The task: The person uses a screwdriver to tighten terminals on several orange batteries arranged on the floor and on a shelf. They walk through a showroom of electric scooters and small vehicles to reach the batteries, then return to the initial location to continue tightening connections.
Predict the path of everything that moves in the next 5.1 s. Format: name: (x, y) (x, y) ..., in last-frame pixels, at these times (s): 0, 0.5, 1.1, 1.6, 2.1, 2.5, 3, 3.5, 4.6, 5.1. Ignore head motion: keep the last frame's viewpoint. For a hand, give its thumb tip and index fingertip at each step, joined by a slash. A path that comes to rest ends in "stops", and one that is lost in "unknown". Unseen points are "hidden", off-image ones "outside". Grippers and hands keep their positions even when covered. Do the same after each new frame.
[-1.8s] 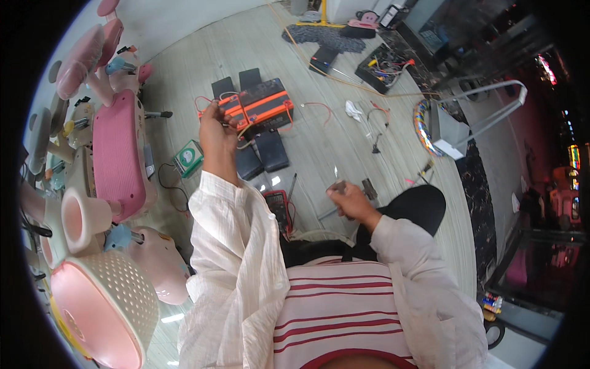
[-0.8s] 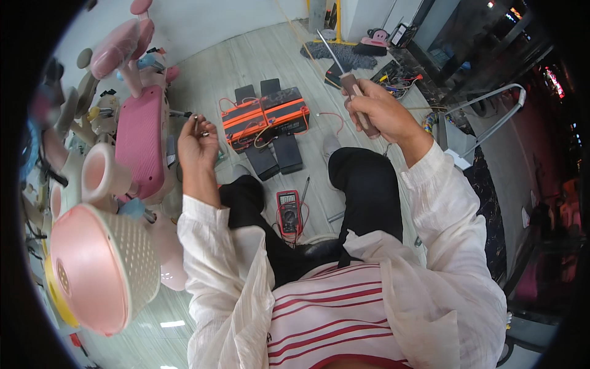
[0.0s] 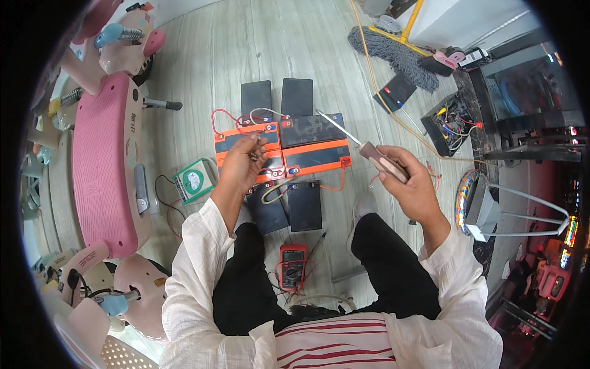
brown-handled screwdriver: (364, 148) (348, 137) (342, 135) (342, 137) (345, 140) (345, 139) (334, 132) (282, 116) (298, 113) (292, 108)
short white jumper wire: (261, 110) (261, 110) (261, 110) (261, 110) (267, 112) (277, 117) (277, 134) (273, 129) (275, 117) (277, 105)
left hand: (253, 135)/(257, 136) (232, 124)/(236, 126) (238, 112)/(241, 116) (248, 111)/(250, 114) (263, 120)/(258, 120) (269, 108)/(269, 114) (276, 131)/(278, 138) (273, 127)/(278, 132) (281, 119)/(285, 123) (282, 112)/(282, 116)
right hand: (383, 177)/(381, 150) (367, 158)/(363, 140) (364, 156)/(358, 137) (364, 159)/(359, 141) (367, 161)/(364, 141) (367, 159)/(364, 141) (346, 159)/(343, 142) (279, 132)/(282, 125) (294, 130)/(300, 126) (291, 121)/(299, 121)

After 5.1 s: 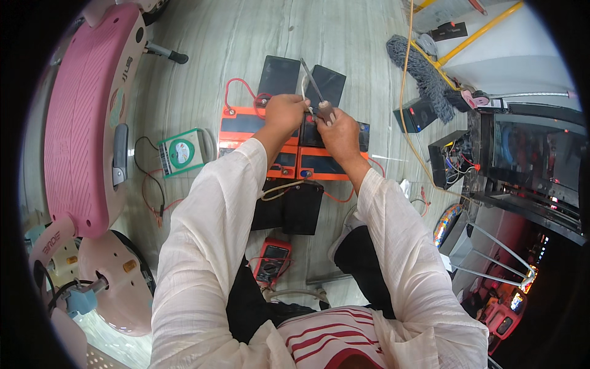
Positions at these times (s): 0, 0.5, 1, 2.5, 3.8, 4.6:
brown-handled screwdriver: (323, 102) (320, 104) (316, 103) (311, 107) (364, 127) (351, 125)
right hand: (318, 117)/(325, 118) (318, 118)/(325, 118) (318, 119)/(325, 119) (323, 121)/(327, 118) (387, 144)/(382, 124) (377, 135)/(361, 124)

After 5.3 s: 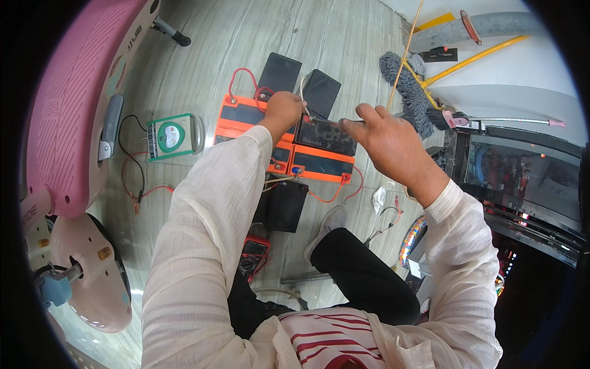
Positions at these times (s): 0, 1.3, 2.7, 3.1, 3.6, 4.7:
brown-handled screwdriver: (343, 125) (340, 103) (343, 112) (337, 110) (345, 112) (344, 112)
short white jumper wire: (301, 89) (288, 93) stops
left hand: (305, 104)/(301, 106) (447, 106)/(435, 98) (476, 353)/(482, 353) (478, 346)/(481, 346) stops
right hand: (369, 139)/(356, 125) (341, 93)/(355, 90) (357, 87)/(370, 81) (348, 94)/(367, 90) (352, 92)/(365, 90) (355, 90)/(368, 84)

